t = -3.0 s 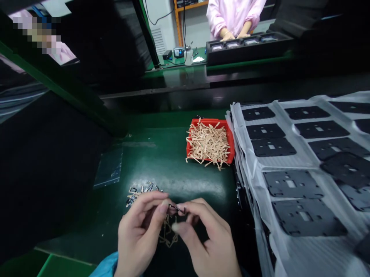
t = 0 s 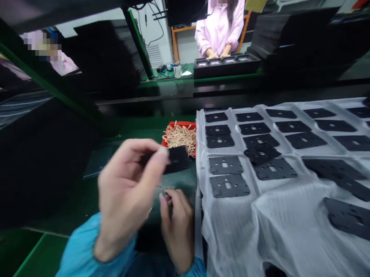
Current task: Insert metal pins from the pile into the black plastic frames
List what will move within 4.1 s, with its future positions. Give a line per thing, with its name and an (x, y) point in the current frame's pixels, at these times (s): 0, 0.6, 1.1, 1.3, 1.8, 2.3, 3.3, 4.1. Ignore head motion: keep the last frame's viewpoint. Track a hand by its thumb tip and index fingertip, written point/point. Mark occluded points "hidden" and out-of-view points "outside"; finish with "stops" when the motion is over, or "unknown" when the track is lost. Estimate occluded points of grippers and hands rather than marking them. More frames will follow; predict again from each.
black plastic frame: (172, 160) (156, 202) (158, 206) (158, 207) (160, 206) (162, 201) (156, 203) (158, 205)
left hand: (217, 152)/(215, 153) (203, 189)/(204, 186) (205, 193)/(211, 190) (206, 195)/(213, 191) (205, 196)/(215, 190) (201, 189)/(209, 196) (194, 188)/(202, 192) (196, 187)/(206, 199)
right hand: (210, 197)/(214, 190) (212, 193)/(211, 196) (211, 196)/(209, 199) (211, 198)/(209, 200) (214, 197)/(211, 199) (213, 196)/(210, 195) (217, 199)/(207, 188) (218, 203)/(214, 192)

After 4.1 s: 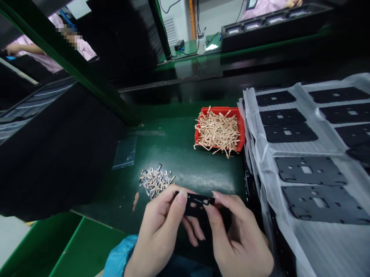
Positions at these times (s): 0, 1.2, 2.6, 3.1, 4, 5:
black plastic frame: (194, 203) (193, 211) (190, 212) (191, 213) (181, 211) (195, 220)
left hand: (237, 188)/(247, 201) (243, 207)/(251, 207) (240, 201)/(246, 207) (242, 204)/(248, 210) (239, 198)/(234, 201) (242, 214)/(253, 219)
right hand: (262, 207)/(262, 196) (260, 206)/(254, 207) (258, 205)/(254, 205) (262, 205)/(256, 211) (255, 213)/(246, 204) (261, 209)/(258, 211)

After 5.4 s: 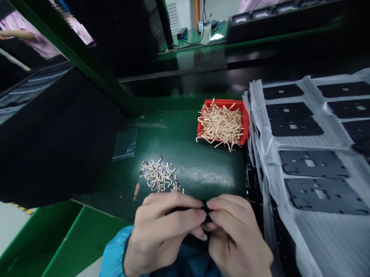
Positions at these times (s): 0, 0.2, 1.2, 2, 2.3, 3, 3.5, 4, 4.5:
black plastic frame: (199, 211) (197, 217) (200, 224) hidden (137, 268) (175, 104) stops
left hand: (244, 212)/(260, 219) (254, 225)/(268, 222) (267, 235)/(268, 229) outside/(241, 276) (211, 220)/(225, 221) (232, 131)/(229, 128) (213, 173)/(218, 177) (213, 178)/(221, 187) (219, 181)/(226, 189)
right hand: (270, 209)/(258, 220) (268, 218)/(263, 229) unknown

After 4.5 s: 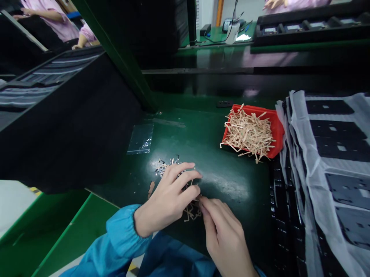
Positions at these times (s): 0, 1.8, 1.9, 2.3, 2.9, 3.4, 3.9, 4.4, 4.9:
black plastic frame: (354, 227) (354, 227) (354, 227) (354, 227) (194, 167) (219, 188) (223, 190) (219, 192) (224, 192)
thin metal pin strip: (198, 197) (220, 172) (222, 175) (225, 181) (232, 191) hidden hidden hidden hidden
left hand: (239, 184)/(246, 194) (265, 180)/(265, 171) (330, 218)/(341, 203) (287, 205)/(305, 196) (239, 169)/(236, 165) (256, 198)/(261, 194) (262, 203)/(271, 194) (258, 202)/(269, 197) (257, 192)/(263, 194)
right hand: (257, 206)/(245, 200) (274, 193)/(266, 192) unknown

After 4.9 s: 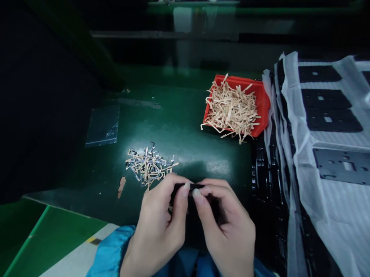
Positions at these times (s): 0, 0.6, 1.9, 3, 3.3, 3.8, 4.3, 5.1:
black plastic frame: (192, 192) (186, 192) (185, 200) (183, 200) (179, 198) (192, 192) (206, 191) (223, 191)
left hand: (235, 185)/(243, 186) (231, 173)/(237, 183) (228, 177)/(243, 195) (226, 181)/(238, 183) (225, 187)/(239, 182) (241, 199)/(255, 190) (260, 200)/(269, 179) (277, 200)/(281, 180)
right hand: (249, 193)/(248, 196) (262, 197)/(272, 184) (259, 199)/(264, 186) (261, 198)/(270, 187) (261, 199)/(267, 187) (267, 196)/(260, 191) (273, 189)/(269, 191) (286, 192)/(280, 198)

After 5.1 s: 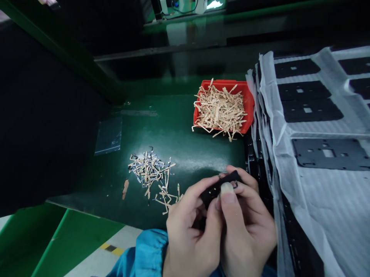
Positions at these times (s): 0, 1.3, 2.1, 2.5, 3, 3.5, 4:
black plastic frame: (219, 189) (191, 208) (190, 207) (189, 206) (184, 213) (182, 214) (179, 215)
left hand: (266, 195)/(269, 175) (226, 185)/(242, 187) (225, 181)/(237, 200) (240, 187)/(244, 196) (237, 193)/(240, 202) (234, 191)/(239, 202) (230, 187)/(236, 196)
right hand: (274, 187)/(269, 193) (262, 197)/(274, 190) (260, 198)/(272, 191) (265, 193)/(270, 182) (259, 195)/(263, 183) (250, 199)/(259, 186) (253, 196)/(254, 188)

